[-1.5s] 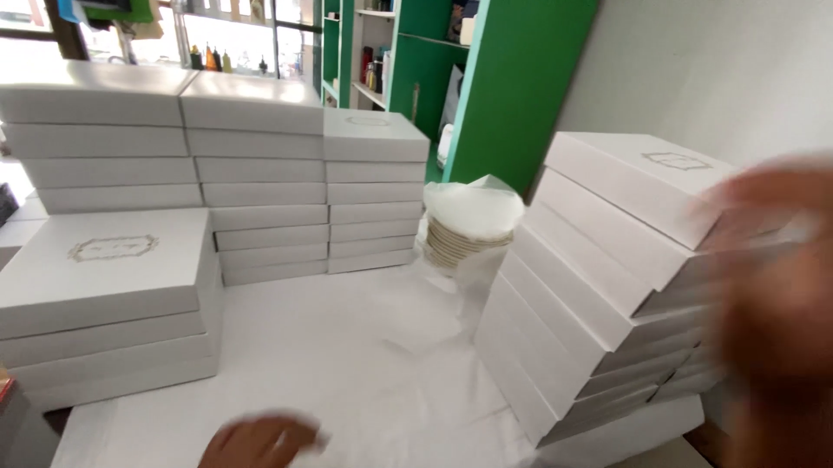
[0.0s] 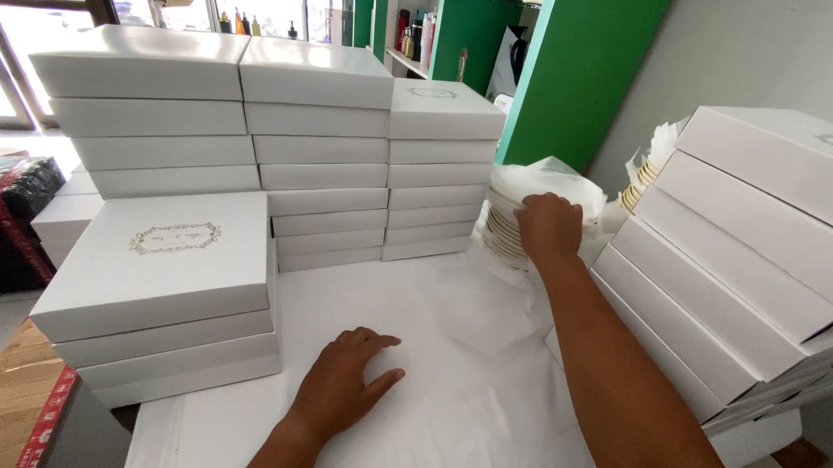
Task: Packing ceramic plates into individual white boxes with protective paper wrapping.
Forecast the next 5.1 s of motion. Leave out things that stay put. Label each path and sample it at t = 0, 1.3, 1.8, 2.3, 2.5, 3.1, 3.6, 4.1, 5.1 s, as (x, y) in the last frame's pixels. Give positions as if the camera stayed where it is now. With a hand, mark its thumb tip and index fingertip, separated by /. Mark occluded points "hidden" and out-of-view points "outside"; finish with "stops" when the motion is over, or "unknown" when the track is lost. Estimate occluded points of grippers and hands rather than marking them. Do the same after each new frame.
gold-rimmed white plate: (544, 192) (433, 293) (395, 429) (386, 432) (392, 432) (398, 426) (400, 421) (419, 305) (442, 297)
gold-rimmed white plate: hidden (434, 301) (396, 436) (387, 439) (392, 440) (395, 444) (400, 446) (399, 454) (399, 454)
translucent white wrapping sheet: hidden hidden hidden hidden hidden hidden hidden (391, 433) (400, 419)
left hand: (397, 372)/(398, 344) (301, 304)/(357, 305) (344, 387)/(375, 383) (351, 372)/(344, 391) (349, 374)/(331, 393) (336, 373)/(308, 381) (351, 343)/(324, 369) (336, 343)/(361, 354) (349, 341)/(352, 339)
right hand: (521, 208)/(527, 224) (445, 367)/(441, 336) outside (401, 440)/(402, 393) (425, 380)/(437, 375) (432, 359)/(438, 374) (438, 349)/(423, 347) (491, 281)/(486, 274) (484, 294)/(501, 290)

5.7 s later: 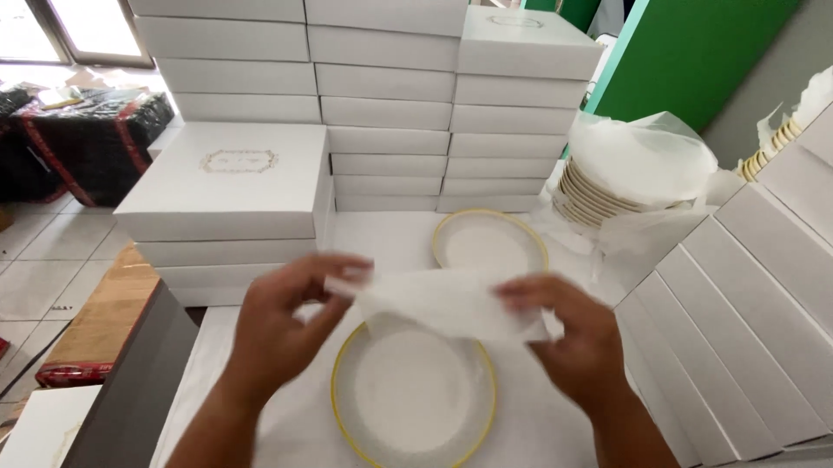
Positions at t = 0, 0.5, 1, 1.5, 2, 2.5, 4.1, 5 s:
gold-rimmed white plate: (491, 247) (491, 247) (491, 249) (483, 290) (419, 378) (429, 378) (424, 378) (473, 319)
translucent white wrapping sheet: (439, 304) (414, 380) (414, 380) (414, 380) hidden hidden hidden hidden
left hand: (350, 294)/(356, 290) (343, 439)/(341, 439) (352, 455)/(347, 431) outside outside outside (359, 466)/(355, 409) outside
right hand: (521, 313)/(504, 304) (533, 348)/(516, 324) (479, 282)/(480, 286) (490, 376)/(473, 341) (427, 462)/(418, 447) (443, 464)/(424, 446) (492, 373)/(507, 398) (496, 299)/(499, 310)

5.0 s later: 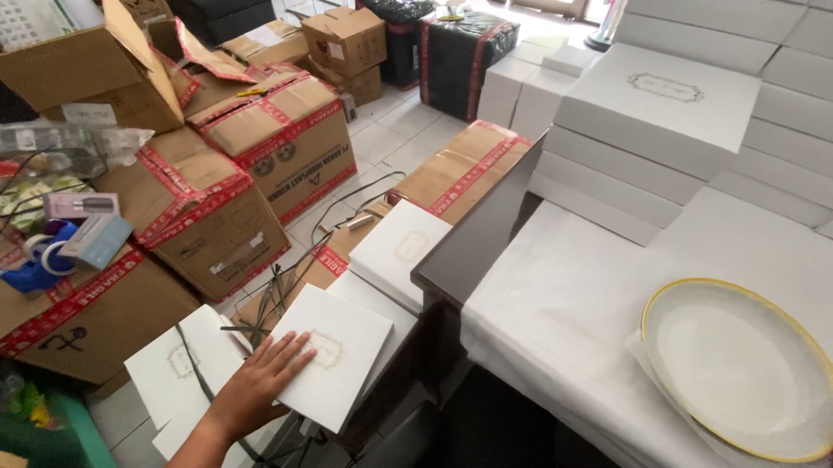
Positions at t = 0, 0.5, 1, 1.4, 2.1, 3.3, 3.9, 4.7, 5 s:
white box with gold emblem: (324, 354) (314, 240) outside outside outside outside outside outside outside
left hand: (290, 411)/(314, 349) (274, 290)/(244, 268) (757, 267)/(753, 181) outside (827, 277)/(816, 194) outside (794, 225)/(785, 247) (767, 199)/(762, 236) (766, 191)/(767, 219)
right hand: (800, 375)/(794, 389) outside outside outside outside outside outside outside outside

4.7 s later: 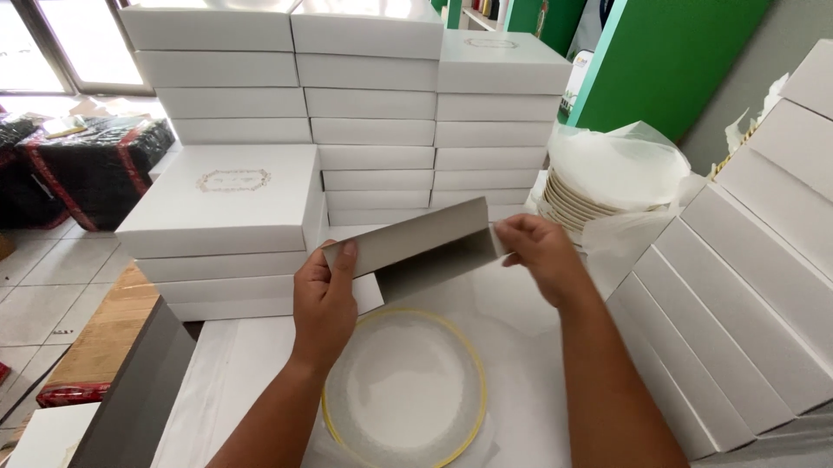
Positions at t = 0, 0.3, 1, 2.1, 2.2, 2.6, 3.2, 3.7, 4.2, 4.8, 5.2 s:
gold-rimmed white plate: (404, 390) (404, 390) (404, 390) (462, 382) (461, 384) (481, 398) (522, 350) (525, 340) (500, 311) (469, 274) (454, 268)
gold-rimmed white plate: hidden hidden hidden hidden hidden (478, 403) (514, 356) hidden hidden hidden hidden
translucent white wrapping sheet: hidden hidden hidden hidden hidden (481, 411) (516, 372) hidden hidden hidden hidden
white box with gold emblem: (414, 257) (416, 250) (438, 245) (442, 258) (441, 255) (444, 271) (451, 275) (475, 271) (501, 308) (483, 288) (447, 297)
left hand: (344, 252)/(361, 279) (334, 249)/(355, 266) (342, 272)/(362, 269) (370, 298)/(414, 261) (369, 296)/(412, 259) (385, 312)/(422, 290) (430, 352)/(453, 339) (460, 402)/(476, 369) (468, 421)/(471, 370) (420, 319)/(389, 277) (404, 313)/(342, 247)
right hand: (499, 227)/(496, 227) (475, 256)/(476, 226) (517, 218)/(508, 209) (519, 353)/(536, 358) (514, 371)/(546, 390) (541, 422)/(538, 417) (575, 388)/(568, 378) (543, 334)/(539, 332) (568, 345)/(548, 341) (562, 332)/(616, 279) (486, 309)/(543, 260)

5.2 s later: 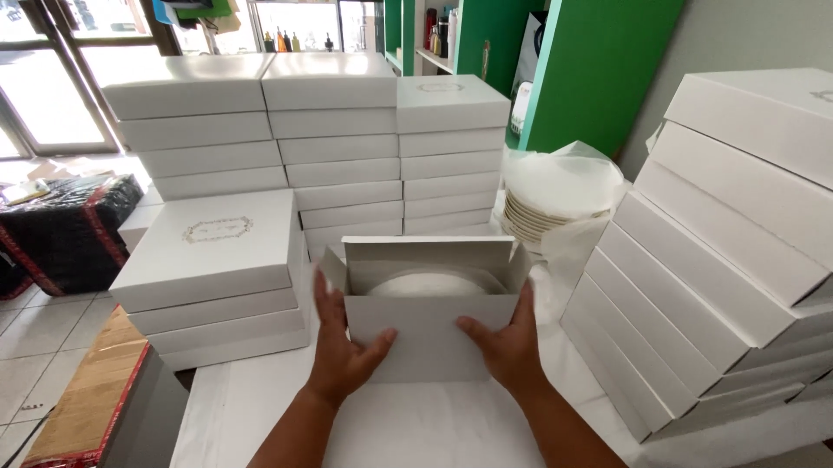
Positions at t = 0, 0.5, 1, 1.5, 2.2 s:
gold-rimmed white plate: (429, 285) (432, 302) hidden hidden hidden
white box with gold emblem: (427, 312) (428, 320) (429, 326) (422, 328) (419, 335)
left hand: (390, 332)/(327, 278) (358, 310)/(358, 306) (361, 301)/(376, 299) (389, 324)/(377, 298) (382, 319)/(374, 324)
right hand: (462, 317)/(507, 269) (519, 268)/(519, 245) (512, 302)/(503, 288) (488, 311)/(488, 295) (459, 315)/(457, 312)

